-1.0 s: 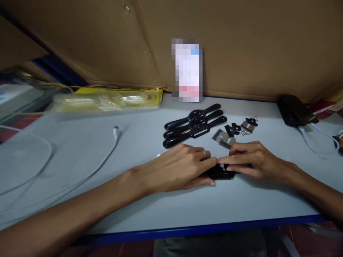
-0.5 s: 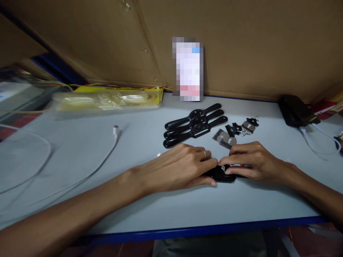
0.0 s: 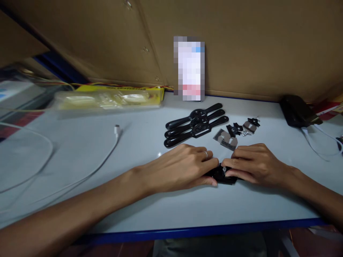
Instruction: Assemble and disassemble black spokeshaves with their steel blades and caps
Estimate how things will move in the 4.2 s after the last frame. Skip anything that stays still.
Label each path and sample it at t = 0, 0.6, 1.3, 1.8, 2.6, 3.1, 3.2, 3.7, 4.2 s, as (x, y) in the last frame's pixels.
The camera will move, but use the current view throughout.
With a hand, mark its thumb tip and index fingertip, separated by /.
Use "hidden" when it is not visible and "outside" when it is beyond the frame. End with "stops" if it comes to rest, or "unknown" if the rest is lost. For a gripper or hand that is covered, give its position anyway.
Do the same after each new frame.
black spokeshave: (223, 176) (224, 176) (224, 176) (223, 172) (288, 153) (281, 129) stops
left hand: (219, 184)/(207, 169) (219, 184)/(207, 169) (220, 185)/(207, 170) (225, 183)/(208, 167) (194, 134)/(193, 129) (195, 136)/(197, 127) (195, 138)/(196, 128) (193, 142)/(195, 131) (201, 142)/(203, 130)
right hand: (226, 171)/(224, 165) (227, 172)/(225, 165) (227, 172)/(226, 167) (224, 186)/(222, 162) (278, 159)/(290, 151) (275, 126)/(285, 122) (274, 122)/(286, 121) (272, 120)/(277, 117) (263, 120)/(262, 127)

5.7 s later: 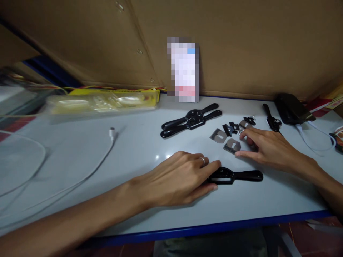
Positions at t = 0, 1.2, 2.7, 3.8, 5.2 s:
slotted steel blade: (233, 146) (229, 165) (227, 171) (227, 170) hidden
black blade cap: (227, 130) (227, 130) (227, 130) (228, 130) (226, 170)
left hand: (214, 183)/(215, 170) (208, 173)/(207, 173) (211, 175)/(207, 174) stops
right hand: (236, 153)/(242, 142) (230, 157)/(232, 164) (228, 164)/(232, 169) (239, 137)/(231, 126) (227, 167)/(233, 173)

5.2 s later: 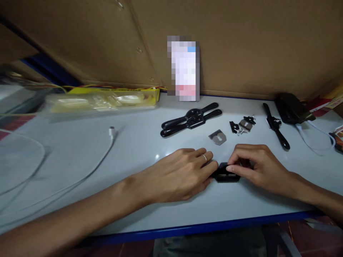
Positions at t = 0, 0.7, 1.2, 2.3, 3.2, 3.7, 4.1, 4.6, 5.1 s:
small silver screw: (240, 133) (240, 133) (241, 132) (238, 152) (230, 163) (226, 169) (228, 167) (229, 169) (226, 166)
left hand: (210, 176)/(207, 174) (210, 176)/(206, 174) (210, 176)/(206, 174) (212, 176)/(206, 175) (217, 178)/(211, 175) stops
right hand: (227, 166)/(233, 172) (252, 124)/(248, 122) (247, 133)/(247, 134) (242, 152)/(241, 154) (233, 166)/(232, 175) (229, 170)/(227, 173) (229, 166)/(229, 170) (229, 163)/(231, 168) (231, 164)/(227, 166)

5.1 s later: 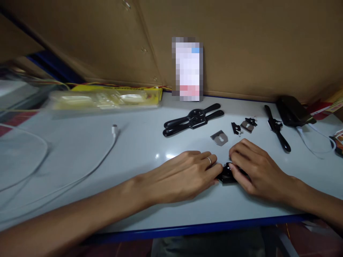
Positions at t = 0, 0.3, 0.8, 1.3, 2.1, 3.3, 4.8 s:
left hand: (218, 179)/(211, 176) (218, 178)/(211, 176) (216, 179)/(211, 175) (217, 178)/(211, 177) (217, 178)/(210, 176) (218, 179)/(212, 175) (217, 176)/(217, 167)
right hand: (232, 165)/(229, 167) (233, 161)/(233, 168) (232, 164)/(226, 167) (236, 168)/(241, 179) (237, 167)/(240, 178) (236, 169)/(237, 175) (246, 172)/(234, 171)

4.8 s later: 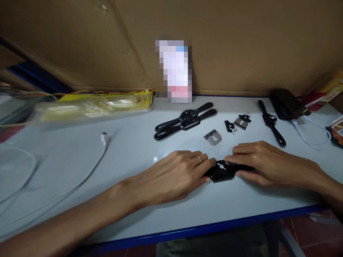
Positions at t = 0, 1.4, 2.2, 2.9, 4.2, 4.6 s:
black spokeshave: (222, 172) (222, 174) (220, 181) (220, 180) (224, 171) (226, 172)
small silver screw: (221, 166) (224, 168) (225, 176) (224, 175) hidden hidden
left hand: (210, 176)/(212, 167) (211, 177)/(208, 170) (204, 164)/(215, 160) (202, 161)/(215, 160) (190, 137)/(196, 129) (180, 137)/(192, 131)
right hand: (240, 170)/(229, 169) (233, 165)/(216, 166) (226, 180)/(224, 174) (224, 179)/(229, 178) (225, 175)/(216, 160) (226, 180)/(219, 167)

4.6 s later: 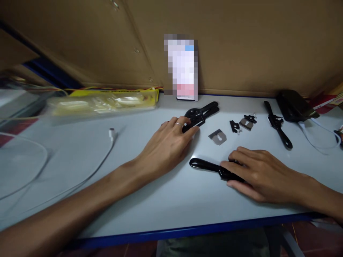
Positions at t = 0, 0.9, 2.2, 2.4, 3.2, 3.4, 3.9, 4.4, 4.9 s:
black spokeshave: (230, 173) (272, 150) (257, 130) (257, 129) (260, 128) (259, 128) (258, 129) (259, 129) (264, 121)
black spokeshave: (196, 121) (197, 124) (198, 128) (198, 128) (213, 135) (226, 172) (218, 155) (216, 159) (212, 149)
slotted steel blade: (247, 124) (247, 124) (239, 129) (239, 130) (239, 130) (239, 130) (235, 138) stops
black blade cap: (234, 126) (234, 126) (230, 129) stops
black blade cap: (250, 119) (250, 119) (239, 116) (228, 121) stops
left hand: (186, 136)/(197, 130) (181, 134)/(190, 124) (189, 138)/(190, 124) (188, 138)/(191, 123) (201, 144)/(207, 128) (213, 176)/(225, 163) (207, 162)/(213, 148) (205, 165)/(209, 150) (203, 157)/(202, 145)
right hand: (231, 181)/(224, 168) (263, 138)/(274, 145) (244, 135)/(237, 124) (248, 125)/(245, 111) (254, 117)/(250, 117) (253, 117)/(249, 117) (238, 126)/(234, 123) (255, 130)/(248, 125) (247, 130)/(244, 131)

